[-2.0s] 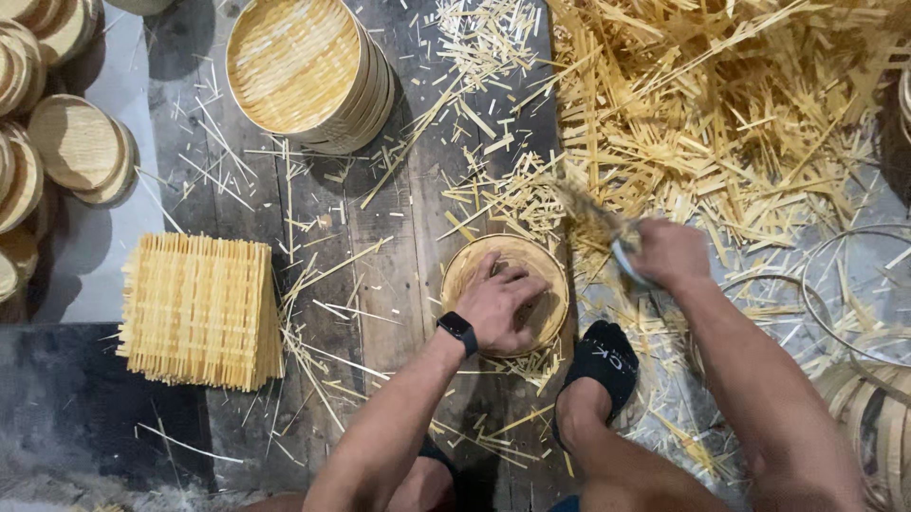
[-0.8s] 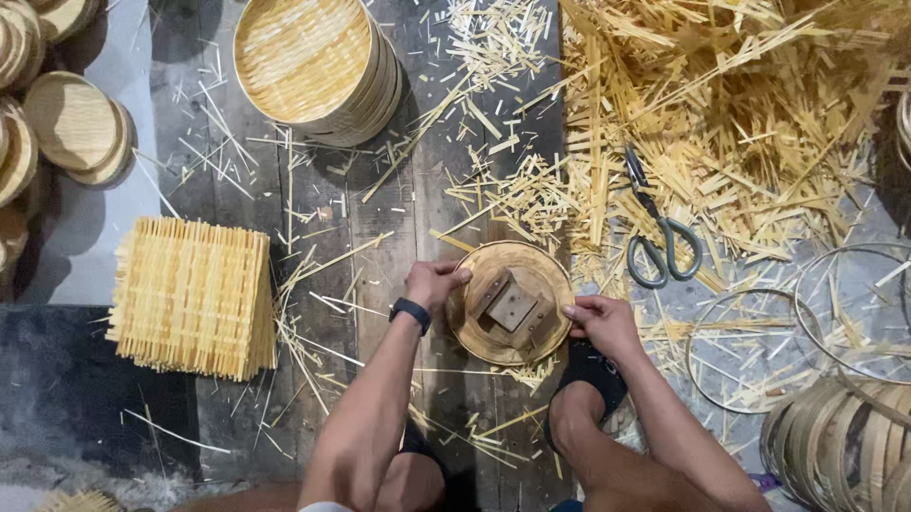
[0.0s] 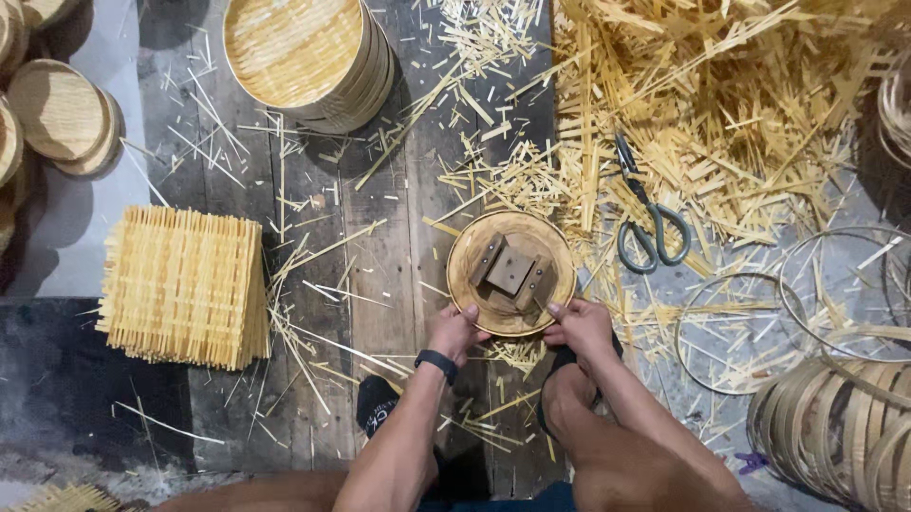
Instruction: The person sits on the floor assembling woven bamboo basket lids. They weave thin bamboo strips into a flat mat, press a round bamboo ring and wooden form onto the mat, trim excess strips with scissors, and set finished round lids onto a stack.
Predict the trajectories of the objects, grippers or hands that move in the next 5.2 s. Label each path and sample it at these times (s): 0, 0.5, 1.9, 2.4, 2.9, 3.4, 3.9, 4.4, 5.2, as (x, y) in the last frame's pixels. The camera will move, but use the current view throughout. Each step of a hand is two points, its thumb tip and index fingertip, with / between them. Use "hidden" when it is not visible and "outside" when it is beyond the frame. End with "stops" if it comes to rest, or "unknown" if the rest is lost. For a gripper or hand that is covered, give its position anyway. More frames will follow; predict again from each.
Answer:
round wooden form with block handle: (511, 273) (544, 259) (657, 245) (647, 258) (648, 261) (569, 241) (502, 241) (502, 241) hidden
round woven bamboo lid: (511, 274) (520, 244) (463, 239) (352, 35) (287, 18) stops
woven bamboo mat: (179, 286) (179, 286) (179, 286) (179, 286) (179, 286) (179, 286) (179, 286) (173, 269) (501, 241)
left hand: (476, 301)/(483, 298) (498, 253)/(500, 242) (535, 273)/(503, 232) (360, 146)/(374, 121) (324, 108)/(332, 106) (496, 216)/(507, 220) (266, 262)/(226, 243) (228, 283)/(212, 278) (465, 287)/(444, 260)
right hand: (551, 305)/(547, 311) (549, 262)/(555, 235) (632, 253)/(698, 224) (624, 267)/(676, 233) (625, 273)/(677, 240) (648, 225)/(612, 207) (569, 271)/(558, 286) (578, 271)/(565, 282) (564, 250)/(565, 240)

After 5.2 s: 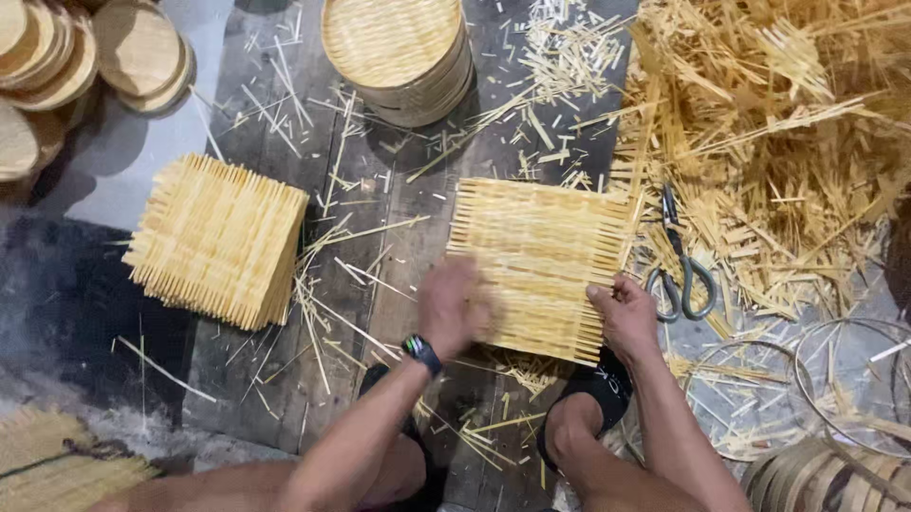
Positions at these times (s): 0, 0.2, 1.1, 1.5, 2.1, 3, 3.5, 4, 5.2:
thin bamboo ring: hidden hidden hidden (679, 328) (592, 486) (534, 346) (521, 263) (532, 279) (532, 277)
left hand: (494, 305)/(478, 276) (470, 274)/(450, 259) (492, 277)/(481, 258) (621, 318)/(633, 329) (502, 265)/(492, 346) (490, 245)/(494, 273) (425, 228)/(446, 215) (468, 259)/(463, 250) (470, 261)/(463, 256)
right hand: (592, 290)/(593, 281) (587, 302)/(589, 290) (720, 361)/(724, 363) (715, 382)/(764, 345) (529, 367)/(540, 349) (597, 252)/(589, 280) (609, 264)/(596, 256) (598, 281)/(606, 267) (598, 275)/(605, 272)

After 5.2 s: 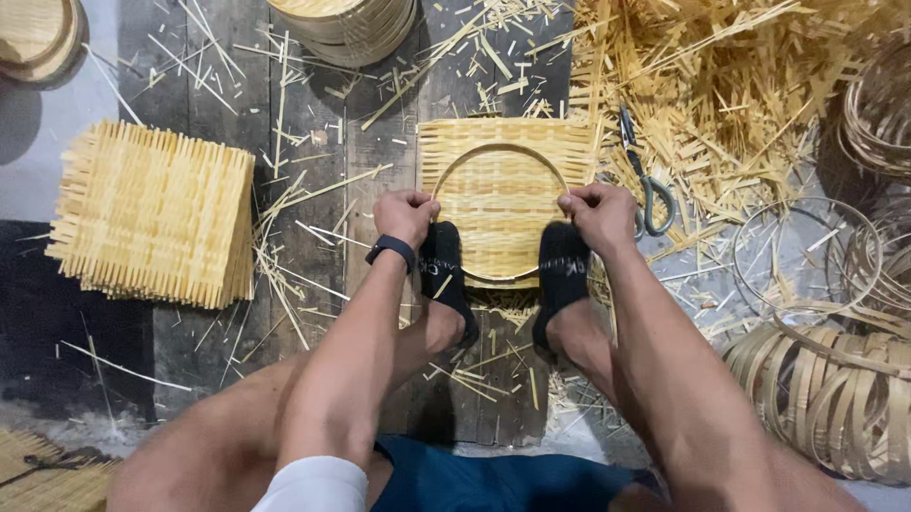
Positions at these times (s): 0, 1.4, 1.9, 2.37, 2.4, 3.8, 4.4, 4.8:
large metal scissors: (641, 175) (641, 175) (641, 175) (641, 175) (641, 175) (625, 180) (634, 240) (637, 242)
round wooden form with block handle: hidden hidden hidden hidden hidden (489, 199) (496, 222) (501, 223)
woven bamboo mat: (504, 202) (505, 213) (501, 217) (498, 215) (497, 216) (495, 200) (499, 218) (504, 223)
bunch of bamboo strip offcuts: hidden hidden hidden hidden hidden hidden (665, 256) (645, 259)
left hand: (435, 205)/(428, 201) (498, 140)/(489, 156) (497, 144)/(481, 156) (442, 188)/(436, 186) (442, 188)/(438, 187) (514, 237)/(452, 181) (512, 256)/(502, 178) (520, 268)/(518, 194)
right hand: (563, 200)/(569, 197) (526, 157)/(521, 156) (528, 146)/(532, 176) (454, 160)/(469, 157) (453, 160)/(467, 157) (622, 221)/(654, 199) (617, 266)/(625, 289) (591, 253)/(591, 255)

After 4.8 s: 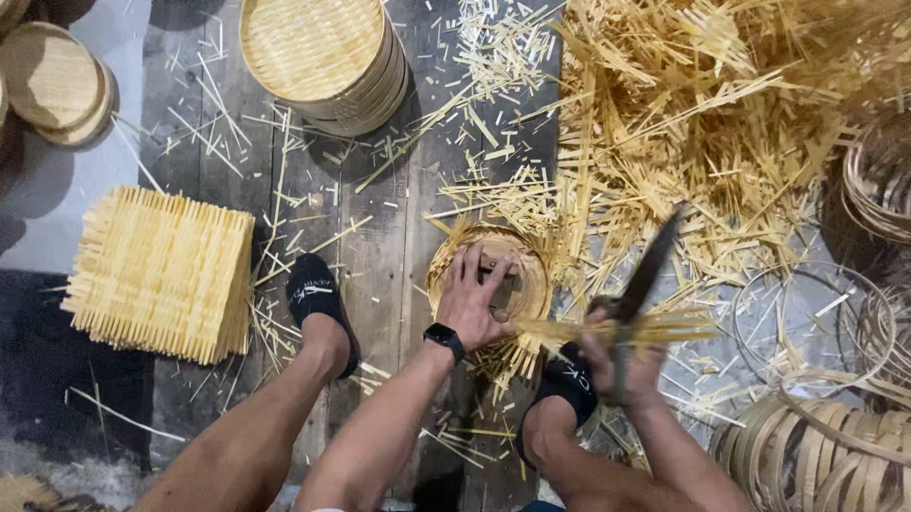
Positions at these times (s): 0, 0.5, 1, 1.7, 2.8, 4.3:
large metal scissors: (631, 306) (662, 302) (584, 295) (569, 270) (571, 279) (565, 272)
round wooden form with block handle: (492, 283) (493, 279) (499, 282) (509, 291) (506, 299) (496, 298)
woven bamboo mat: (492, 286) (494, 281) (499, 283) (501, 292) (497, 299) (484, 302)
bunch of bamboo strip offcuts: (633, 330) (701, 297) (612, 267) (572, 228) (549, 240) (538, 266)
left hand: (512, 327)/(508, 255) (523, 310)/(496, 246) (532, 307)/(498, 248) (523, 330)/(518, 260) (539, 291)/(489, 247) (524, 302)/(471, 256)
right hand: (577, 322)/(580, 321) (626, 317)/(617, 329) (589, 321)/(613, 312) (578, 291)/(610, 279) (582, 298)/(614, 283) (594, 285)/(604, 271)

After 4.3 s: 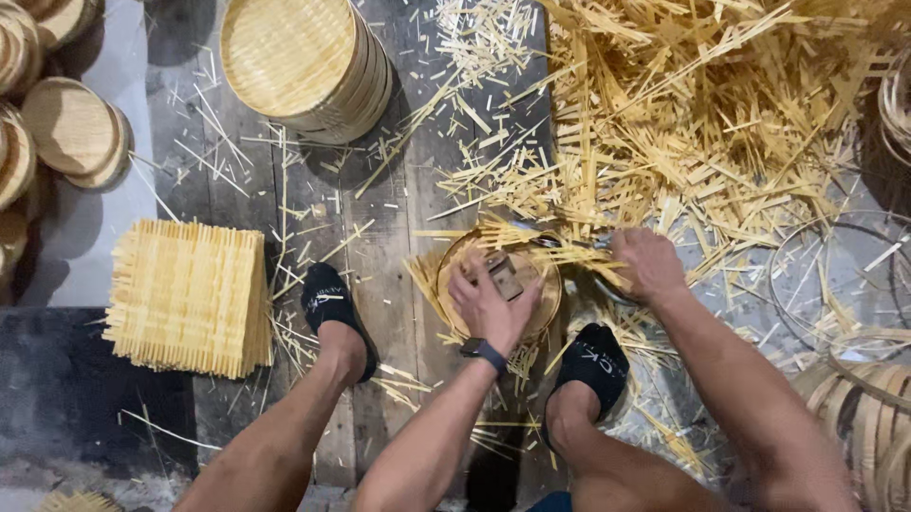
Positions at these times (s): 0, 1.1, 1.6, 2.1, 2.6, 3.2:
large metal scissors: (581, 250) (582, 250) (587, 262) (568, 253) (664, 221) (677, 237)
round wooden form with block handle: (501, 284) (497, 285) (501, 288) (501, 291) (513, 299) (513, 299)
woven bamboo mat: (497, 290) (496, 287) (501, 289) (500, 290) (500, 293) (521, 303)
thin bamboo ring: (498, 290) (496, 287) (501, 289) (500, 290) (500, 293) (521, 303)
bunch of bamboo strip offcuts: (552, 247) (532, 238) (539, 238) (533, 240) (690, 206) hidden
left hand: (537, 285)/(477, 245) (544, 304)/(498, 239) (541, 313)/(519, 247) (521, 326)/(531, 266) (481, 251)/(465, 223) (520, 243)/(510, 236)
right hand: (613, 261)/(623, 245) (606, 261)/(615, 237) (598, 270)/(621, 238) (584, 265)/(613, 243) (638, 255)/(697, 254) (557, 271)/(570, 279)

